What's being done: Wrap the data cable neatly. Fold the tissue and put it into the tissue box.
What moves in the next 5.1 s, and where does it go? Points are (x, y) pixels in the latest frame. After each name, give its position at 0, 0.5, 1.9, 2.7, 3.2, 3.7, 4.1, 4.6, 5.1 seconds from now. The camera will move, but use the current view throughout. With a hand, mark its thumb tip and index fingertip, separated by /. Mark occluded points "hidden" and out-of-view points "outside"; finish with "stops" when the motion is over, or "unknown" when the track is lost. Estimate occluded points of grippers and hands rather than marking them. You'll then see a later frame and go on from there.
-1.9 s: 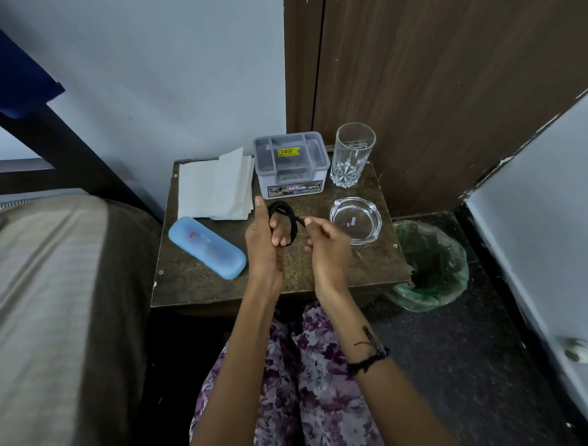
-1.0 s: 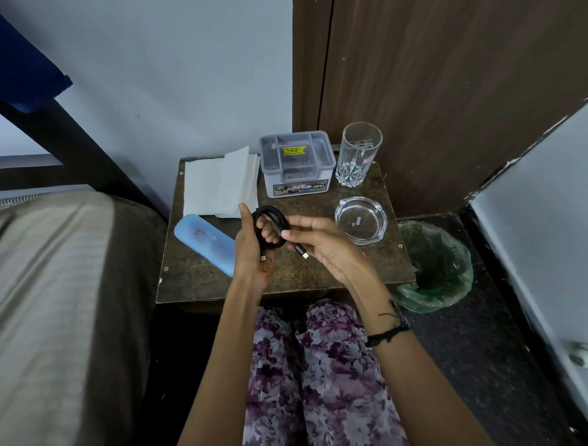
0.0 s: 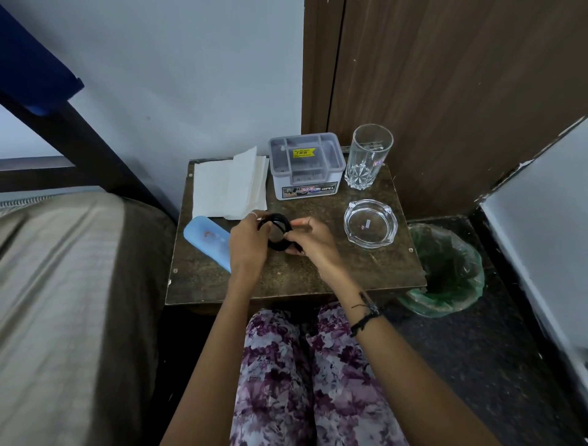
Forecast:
black data cable: (277, 231) (274, 233) (273, 228) (241, 244) stops
blue glasses case: (212, 244) (215, 242) (212, 243) (198, 247) (204, 252) stops
bunch of white tissues: (230, 187) (230, 187) (230, 187) (230, 187) (230, 185) (235, 178) (222, 155) (286, 198) (303, 243)
left hand: (266, 220)/(267, 214) (264, 233)/(261, 224) (262, 232)/(265, 221) (216, 252)/(215, 215) (210, 197)/(198, 192) (227, 192)/(217, 197) (213, 167)/(199, 163) (277, 216)/(262, 212) (276, 271)/(266, 236)
right hand: (284, 234)/(289, 225) (280, 235)/(283, 232) (274, 234)/(280, 221) (247, 246)/(250, 225) (249, 193)/(260, 209) (242, 193)/(247, 200) (229, 175)/(236, 174) (309, 220)/(310, 214) (333, 256)/(338, 251)

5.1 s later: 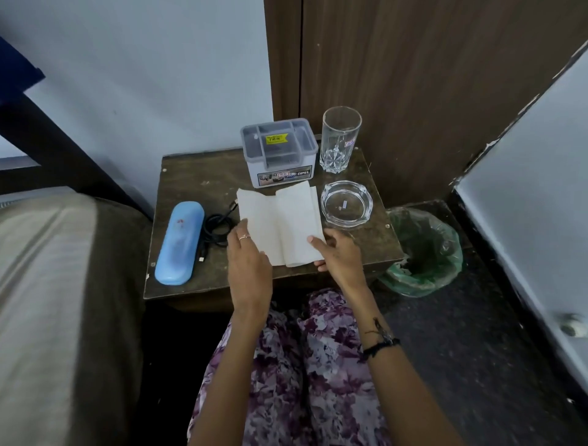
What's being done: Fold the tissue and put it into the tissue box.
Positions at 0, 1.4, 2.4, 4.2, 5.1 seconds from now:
bunch of white tissues: (281, 225) (279, 220) (281, 216) (286, 200) (289, 205)
left hand: (255, 254)/(243, 220) (266, 244)/(268, 241) (289, 251)/(285, 236) (287, 214)/(281, 195) (270, 209)/(275, 206)
right hand: (311, 236)/(317, 232) (307, 240)/(320, 226) (296, 222)/(318, 222) (288, 218)/(287, 207) (290, 228)/(284, 204)

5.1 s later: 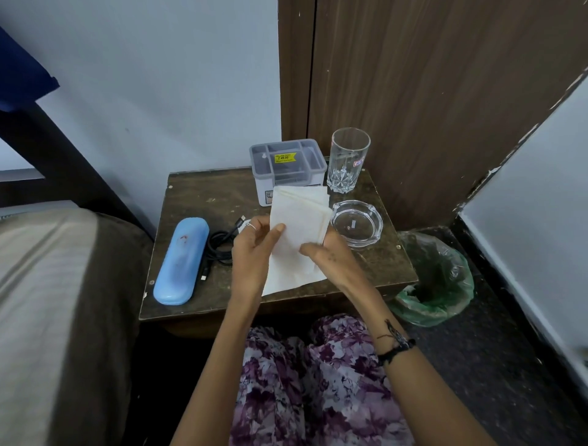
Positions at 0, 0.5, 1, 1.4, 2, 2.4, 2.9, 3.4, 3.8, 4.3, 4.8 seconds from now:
bunch of white tissues: (299, 221) (294, 222) (289, 212) (287, 194) (295, 90) (278, 98) (280, 108) (279, 110) (285, 118) (285, 126) (286, 130)
left hand: (279, 225)/(284, 221) (288, 234)/(291, 222) (278, 238)/(287, 214) (288, 241)/(305, 201) (278, 138)/(287, 111) (267, 139)/(275, 111) (269, 146)/(276, 121) (273, 146)/(282, 142) (273, 137)/(260, 122) (276, 138)/(271, 123) (275, 136)/(270, 123)
right hand: (299, 245)/(293, 221) (295, 251)/(296, 225) (305, 235)/(304, 221) (301, 231)/(296, 218) (299, 126)/(306, 124) (294, 133)/(293, 129) (296, 139)/(296, 134) (294, 145)/(295, 136) (291, 140)/(293, 137) (294, 143)/(297, 134) (293, 141)/(298, 123)

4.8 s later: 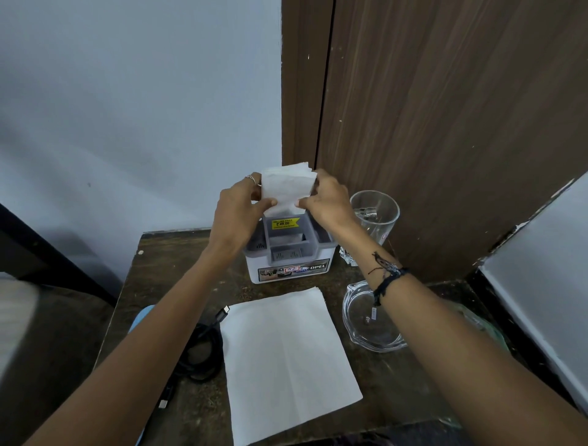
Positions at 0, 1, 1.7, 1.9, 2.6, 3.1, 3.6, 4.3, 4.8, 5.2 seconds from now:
bunch of white tissues: (287, 360) (287, 360) (297, 339) (300, 332) (312, 343) (305, 308) (312, 315) (296, 314) stops
left hand: (273, 198)/(267, 181) (239, 406)/(245, 382) (283, 373)/(277, 390) (296, 368)/(275, 374) (306, 377)/(297, 356) (299, 357)/(290, 325) (302, 369)/(296, 344) (295, 367)/(281, 344) (286, 370)/(281, 344) (286, 366)/(274, 342)
right hand: (297, 203)/(302, 180) (340, 375)/(333, 355) (326, 381)/(348, 348) (326, 384)/(335, 360) (328, 372)/(319, 357) (311, 358)/(312, 318) (314, 373)/(319, 331) (315, 361)/(304, 343) (312, 363)/(310, 333) (319, 350)/(317, 344)

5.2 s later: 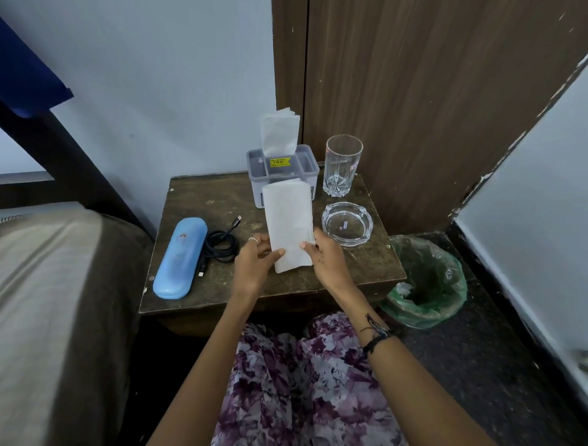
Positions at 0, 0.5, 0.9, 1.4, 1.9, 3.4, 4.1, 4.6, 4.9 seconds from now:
bunch of white tissues: (288, 224) (284, 219) (287, 145) (281, 128) (283, 137) (285, 156) (285, 153) stops
left hand: (281, 247)/(273, 237) (275, 241)/(270, 244) (273, 178)/(272, 170) (273, 156)/(265, 158) (273, 163)/(266, 156) (269, 166)/(271, 154) (263, 166)/(261, 161) (272, 167)/(265, 156) (272, 174)/(267, 152)
right hand: (303, 238)/(303, 239) (302, 240)/(300, 231) (302, 173)/(301, 166) (296, 153)/(298, 151) (290, 163)/(293, 162) (292, 160)/(291, 157) (290, 164)/(298, 164) (287, 160)/(297, 159) (287, 159)/(299, 162)

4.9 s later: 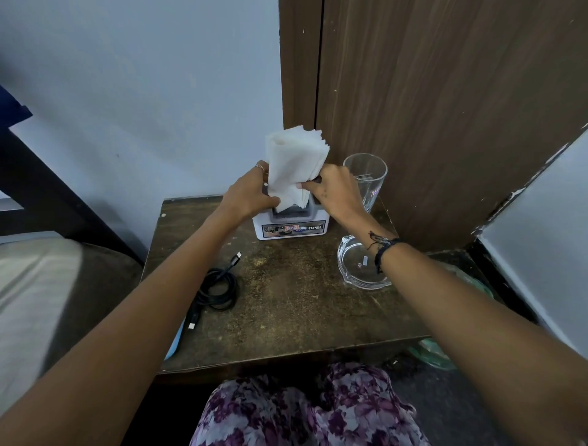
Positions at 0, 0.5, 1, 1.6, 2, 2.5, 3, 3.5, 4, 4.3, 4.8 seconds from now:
bunch of white tissues: (294, 171) (297, 177) (295, 178) (293, 175) (292, 179) (293, 184) (294, 186) stops
left hand: (278, 201)/(273, 174) (281, 203)/(274, 186) (283, 210)/(272, 185) (282, 205)/(270, 190) (285, 206)/(280, 184) (284, 201)/(278, 184) (284, 195)/(283, 179) (279, 193)/(281, 182) (285, 196)/(271, 165) (282, 235)/(289, 223) (361, 213)/(353, 190)
right hand: (296, 184)/(310, 185) (296, 191)/(301, 174) (300, 202)/(300, 190) (302, 203)/(305, 191) (300, 202)/(304, 183) (301, 197)/(303, 178) (298, 193)/(300, 167) (300, 192)/(303, 171) (310, 185)/(327, 156) (299, 219)/(300, 208) (365, 206)/(377, 192)

